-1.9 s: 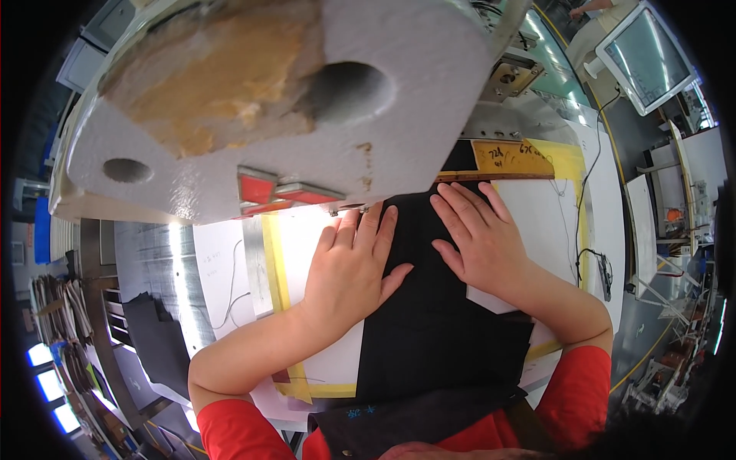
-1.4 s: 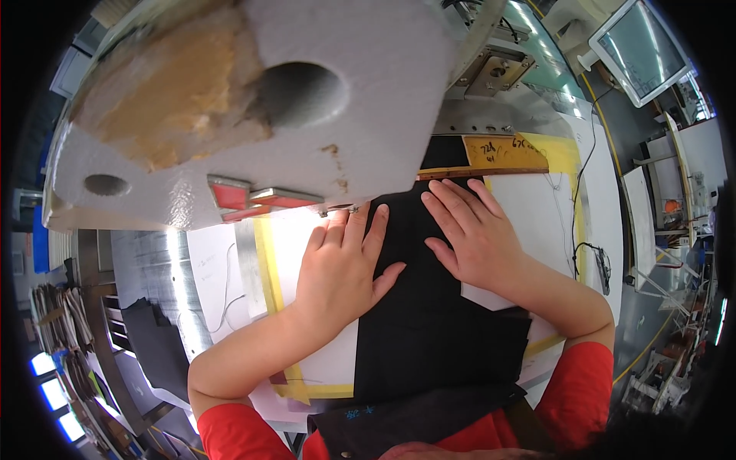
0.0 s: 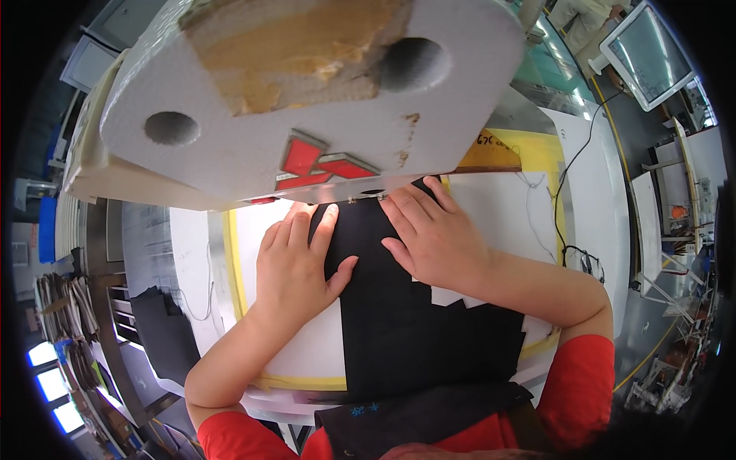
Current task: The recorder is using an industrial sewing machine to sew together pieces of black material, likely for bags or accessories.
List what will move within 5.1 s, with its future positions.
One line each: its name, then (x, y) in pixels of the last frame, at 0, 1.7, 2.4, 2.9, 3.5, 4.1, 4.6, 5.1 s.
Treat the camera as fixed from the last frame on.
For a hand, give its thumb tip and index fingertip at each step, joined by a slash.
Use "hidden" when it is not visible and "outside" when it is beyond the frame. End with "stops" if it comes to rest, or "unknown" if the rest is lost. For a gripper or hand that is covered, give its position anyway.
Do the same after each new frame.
black fabric panel: (366, 244) (379, 232) (371, 225) (369, 219) (370, 225) (374, 228) (375, 229) (371, 224)
left hand: (346, 258)/(333, 209) (396, 260)/(393, 205) (400, 252)/(392, 206) (394, 242)/(385, 198) (394, 252)/(386, 203) (391, 257)/(389, 205) (390, 257)/(389, 206) (377, 248)/(379, 197)
right hand: (388, 242)/(386, 198) (425, 248)/(422, 201) (420, 238)/(418, 200) (412, 227)/(410, 191) (416, 239)/(413, 201) (419, 240)/(415, 203) (420, 241)/(416, 203) (405, 240)/(405, 205)

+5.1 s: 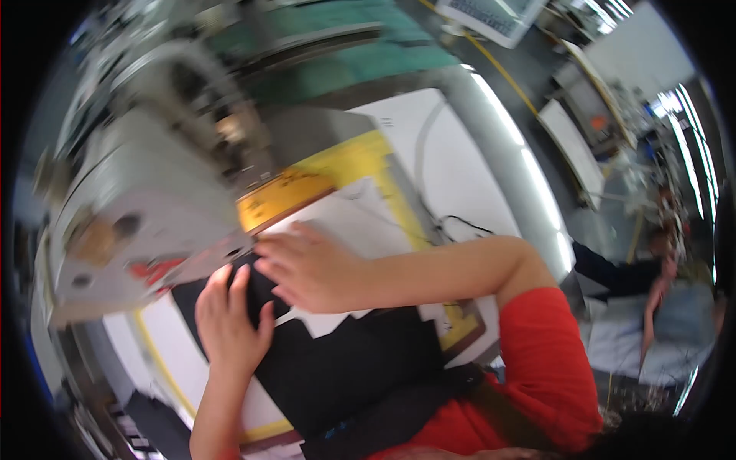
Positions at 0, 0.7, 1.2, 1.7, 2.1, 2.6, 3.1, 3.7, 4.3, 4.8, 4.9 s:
black fabric panel: (241, 293) (230, 281) (233, 289) (234, 334) (234, 372) (231, 360) (237, 370) (585, 268) (503, 314) hidden hidden
stack of large black fabric panels: (351, 368) (365, 373) (369, 354) (323, 389) (309, 376) stops
left hand: (259, 308)/(237, 269) (328, 386)/(312, 353) (357, 351)/(340, 302) (281, 382)/(269, 360) (217, 337)/(238, 319) (202, 321)/(227, 311) (214, 336)/(236, 320) (275, 354)/(276, 325) (289, 362)/(287, 334) (241, 393)/(220, 370) (199, 400)/(178, 388)
right hand: (276, 293)/(260, 265) (251, 337)/(248, 325) (281, 273)/(250, 256) (307, 326)/(273, 315) (296, 396)/(274, 398) (297, 391)/(274, 386) (316, 392)/(284, 390) (617, 267)/(622, 258) (542, 279)/(542, 276) (498, 199)/(500, 183) (483, 203)/(482, 185)

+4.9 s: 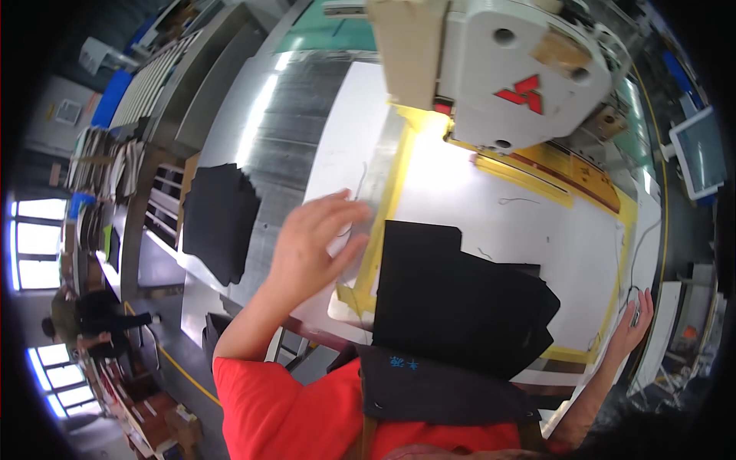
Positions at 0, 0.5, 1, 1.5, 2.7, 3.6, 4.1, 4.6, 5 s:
small black fabric piece: hidden (210, 222) (405, 183) (509, 187) (522, 174) stops
black fabric panel: hidden hidden hidden hidden hidden hidden hidden (456, 295) (480, 274)
left hand: (350, 238)/(348, 209) (219, 203)/(216, 217) (403, 164)/(406, 162) (450, 232)/(470, 213) (481, 227)/(498, 180) (475, 230)/(491, 183) (466, 230)/(484, 193) (427, 300)/(442, 264) (444, 246)/(444, 231)
right hand: (631, 300)/(638, 290) (470, 214)/(461, 205) (431, 209)/(421, 204) (545, 213)/(537, 190) (513, 232)/(535, 193) (519, 231)/(543, 195) (508, 267)/(522, 234) (467, 310)/(468, 281) (517, 269)/(513, 247)

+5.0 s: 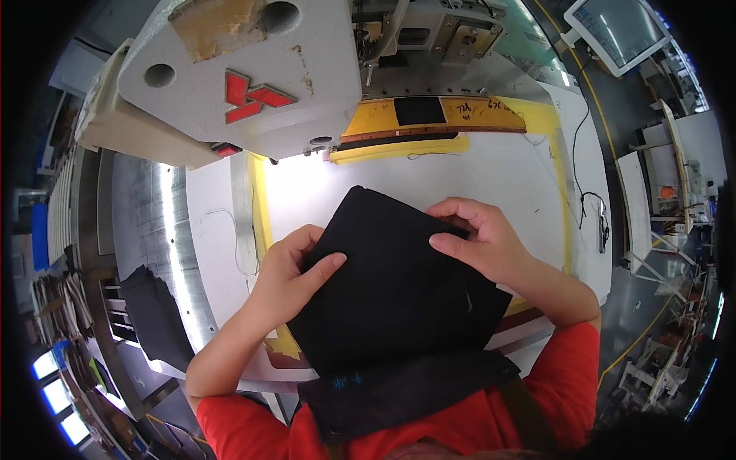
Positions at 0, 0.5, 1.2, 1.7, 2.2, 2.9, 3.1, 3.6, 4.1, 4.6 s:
black fabric panel: (393, 270) (427, 246) (404, 202) (405, 196) (405, 191) (392, 190) (393, 194) (385, 195) stops
left hand: (342, 258)/(337, 240) (386, 326)/(392, 319) (371, 216)/(368, 172) (372, 216)/(367, 164) (367, 215)/(363, 163) (364, 218)/(360, 163) (374, 223)/(365, 167) stops
right hand: (432, 249)/(420, 224) (451, 192)/(441, 186) (380, 144)/(398, 142) (398, 142)/(424, 137) (440, 138)/(465, 136) (413, 207)/(418, 157) (420, 207)/(425, 153) (395, 203)/(390, 155) stops

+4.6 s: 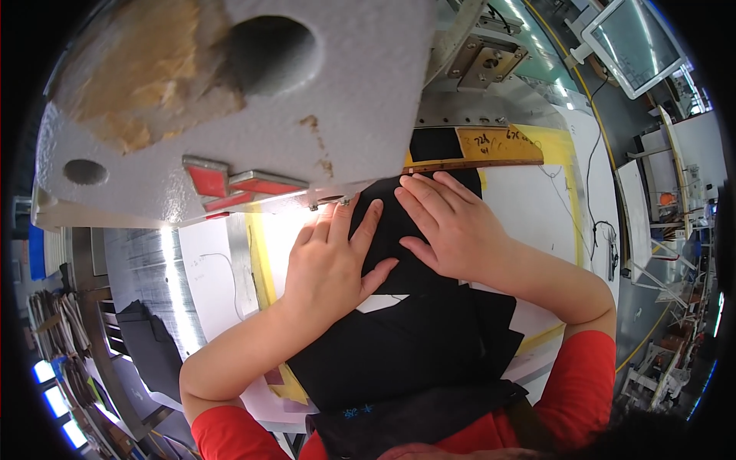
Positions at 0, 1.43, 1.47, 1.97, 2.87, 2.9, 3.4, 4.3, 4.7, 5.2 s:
stack of small black fabric pieces: (148, 346) (148, 346) (148, 346) (148, 346) (148, 346) (148, 346) (148, 346) (183, 355) (149, 380) (195, 356)
black fabric panel: (391, 236) (381, 248) (382, 247) (392, 235) (348, 232) (346, 232) (350, 237) (424, 211) (475, 198) (479, 204)
left hand: (383, 261)/(377, 203) (346, 256)/(328, 208) (346, 256)/(328, 207) (416, 264)/(413, 203) (417, 259)/(404, 204) (418, 259)/(404, 205) (367, 273)/(352, 217) (145, 338)/(123, 344) (105, 400)/(103, 379) (162, 391)/(164, 390)
right hand: (405, 242)/(403, 191) (418, 242)/(418, 191) (419, 242)/(420, 191) (445, 249)/(444, 198) (449, 238)/(438, 190) (448, 237)/(437, 190) (439, 235)/(425, 195) (465, 263)/(424, 239) (494, 229)/(474, 209) (500, 234)/(480, 217)

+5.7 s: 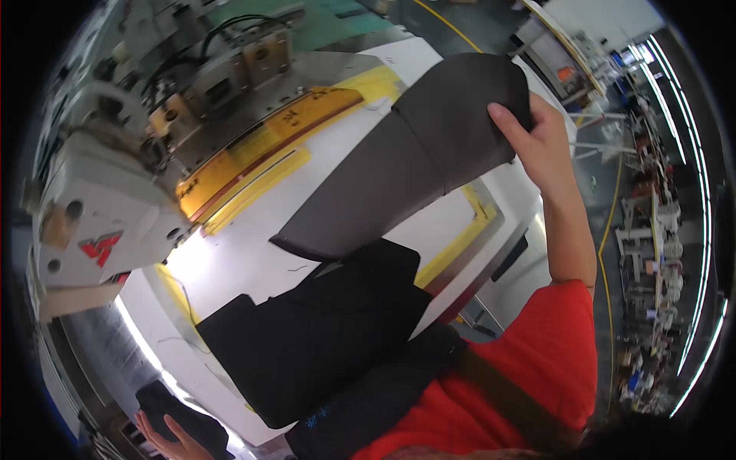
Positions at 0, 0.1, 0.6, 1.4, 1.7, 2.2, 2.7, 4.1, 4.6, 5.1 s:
small black fabric piece: (351, 207) (467, 162) hidden hidden hidden hidden hidden hidden hidden hidden
black fabric panel: (454, 127) (523, 150) (518, 233) hidden hidden hidden hidden hidden hidden hidden
small black fabric piece: hidden hidden hidden hidden (175, 422) (168, 430) (190, 311) (244, 202) stops
left hand: (166, 415)/(141, 414) (178, 380)/(146, 366) (200, 354)/(173, 330) (189, 383)/(170, 368) (201, 432)/(187, 437) (186, 422)/(187, 428) (188, 311)/(183, 311) (260, 269)/(233, 229) (261, 269)/(232, 234) (260, 269)/(229, 233)
right hand: (495, 111)/(493, 101) (572, 120)/(577, 115) (515, 244)/(512, 231) (478, 266)/(481, 254) (573, 187)/(568, 184) (292, 263)/(281, 265) (227, 293)/(210, 297) (284, 239)/(269, 191) stops

